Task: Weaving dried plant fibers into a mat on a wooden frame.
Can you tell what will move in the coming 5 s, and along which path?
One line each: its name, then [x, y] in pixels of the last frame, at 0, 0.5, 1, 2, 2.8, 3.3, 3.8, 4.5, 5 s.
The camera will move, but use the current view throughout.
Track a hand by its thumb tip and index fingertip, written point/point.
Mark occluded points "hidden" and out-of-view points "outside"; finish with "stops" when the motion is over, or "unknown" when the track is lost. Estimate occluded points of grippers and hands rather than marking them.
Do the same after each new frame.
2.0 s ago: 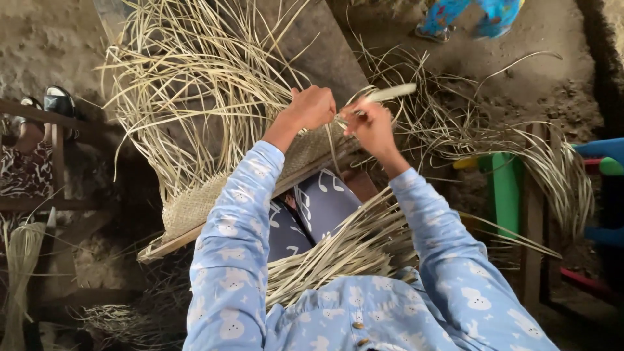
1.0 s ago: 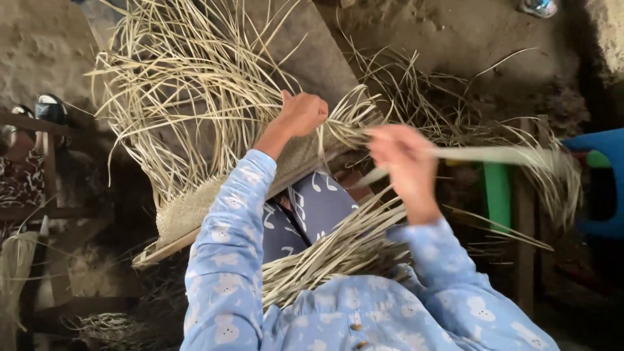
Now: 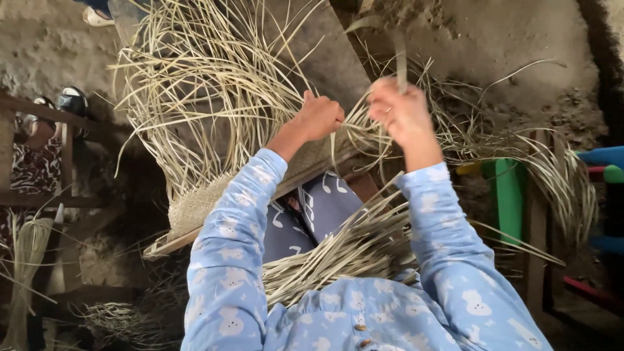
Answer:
right hand: [377, 87]/[377, 89] [355, 107]/[357, 105] [359, 122]/[359, 119] [344, 134]/[346, 123] [344, 132]/[343, 133] [385, 85]/[385, 88] [357, 111]/[359, 111] [358, 126]/[357, 119] [350, 133]/[343, 138]

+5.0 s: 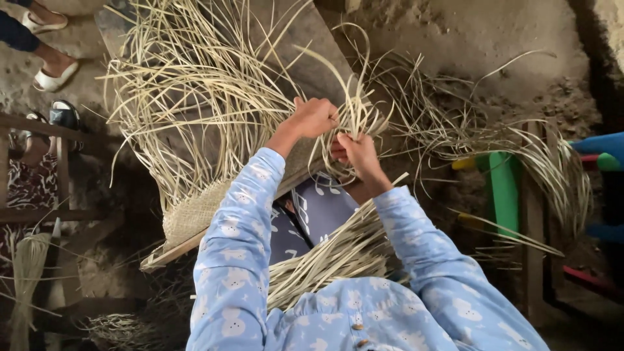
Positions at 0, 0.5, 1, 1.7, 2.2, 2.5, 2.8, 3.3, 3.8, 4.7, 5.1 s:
right hand: [340, 132]/[334, 139] [337, 131]/[338, 138] [349, 120]/[352, 123] [343, 118]/[346, 122] [337, 138]/[340, 150] [351, 114]/[354, 113] [339, 135]/[341, 148] [349, 121]/[345, 131] [346, 119]/[355, 121] [339, 132]/[349, 137] [347, 116]/[353, 114]

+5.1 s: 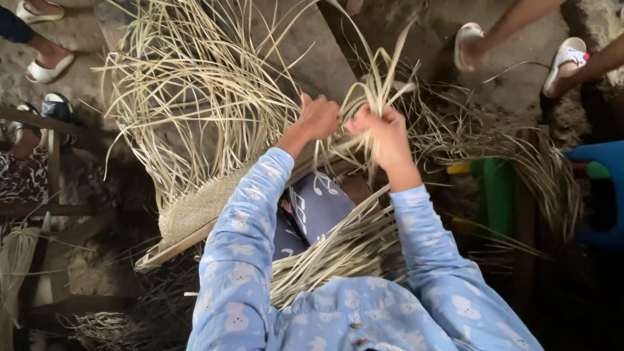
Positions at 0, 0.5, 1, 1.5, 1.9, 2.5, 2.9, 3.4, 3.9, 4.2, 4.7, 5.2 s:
left hand: [339, 123]/[328, 126] [341, 122]/[331, 126] [340, 125]/[330, 128] [339, 125]/[331, 126] [341, 125]/[332, 126] [343, 124]/[335, 124] [344, 122]/[334, 123] [345, 120]/[333, 124] [346, 124]/[338, 122] [347, 128]/[341, 129] [343, 127]/[333, 130] [345, 121]/[331, 123]
right hand: [351, 116]/[357, 115] [346, 130]/[342, 136] [353, 124]/[351, 127] [350, 115]/[360, 129] [349, 119]/[355, 128] [346, 127]/[352, 131] [344, 130]/[345, 133] [342, 134]/[345, 134] [343, 140]/[347, 136] [345, 141]/[348, 138] [366, 106]/[366, 107] [359, 118]/[361, 116]

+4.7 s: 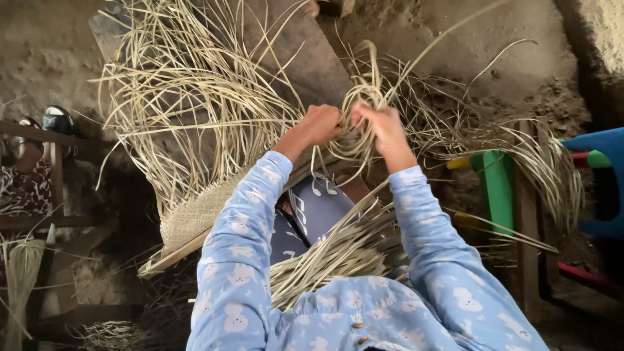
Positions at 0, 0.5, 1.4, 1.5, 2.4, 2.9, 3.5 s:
left hand: [337, 129]/[327, 132] [338, 122]/[324, 125] [340, 120]/[330, 126] [339, 120]/[330, 125] [344, 107]/[336, 114] [349, 106]/[350, 111] [382, 80]/[394, 64]
right hand: [358, 107]/[358, 107] [351, 119]/[353, 117] [350, 132]/[349, 130] [350, 132]/[349, 129] [347, 132]/[344, 128] [367, 134]/[368, 128] [400, 162]/[368, 130]

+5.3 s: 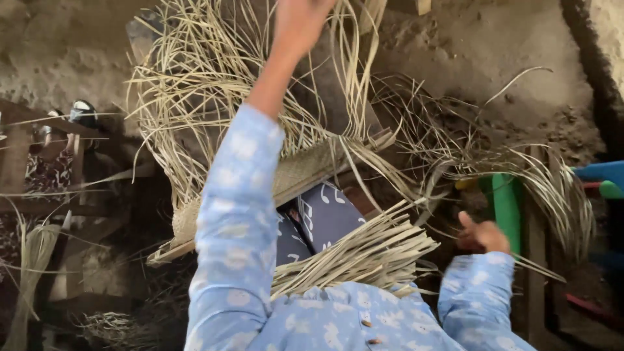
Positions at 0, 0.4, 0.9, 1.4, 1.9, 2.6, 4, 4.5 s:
left hand: [323, 13]/outside [141, 218]/[128, 221] [163, 232]/[166, 248] [169, 232]/[174, 240] [173, 235]/[177, 234] [227, 157]/[217, 145] [75, 60]/[55, 51] [364, 132]/[372, 123]
right hand: [461, 214]/[458, 238] [426, 135]/[436, 127] [376, 135]/[387, 117] [394, 152]/[391, 123] [381, 145]/[399, 118] [371, 138]/[372, 131] [351, 139]/[352, 139] [370, 152]/[368, 150]

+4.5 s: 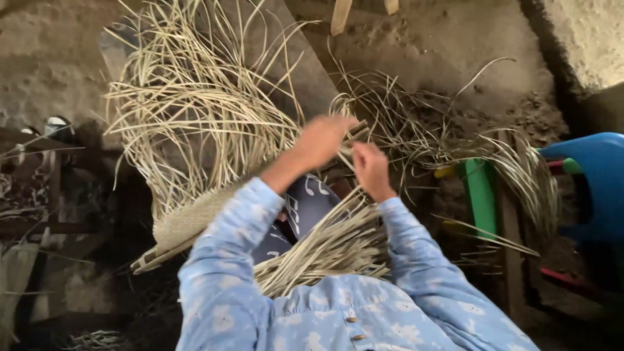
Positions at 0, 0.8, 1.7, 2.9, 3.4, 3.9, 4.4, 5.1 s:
left hand: [344, 131]/[351, 122] [356, 134]/[349, 131] [351, 127]/[347, 125] [357, 129]/[355, 128] [341, 135]/[335, 135] [343, 130]/[336, 133] [349, 130]/[341, 129] [337, 132]/[333, 135]
right hand: [352, 150]/[350, 148] [343, 140]/[341, 140] [341, 145]/[339, 141] [338, 142]/[337, 144] [337, 141]/[336, 140] [341, 139]/[339, 139] stops

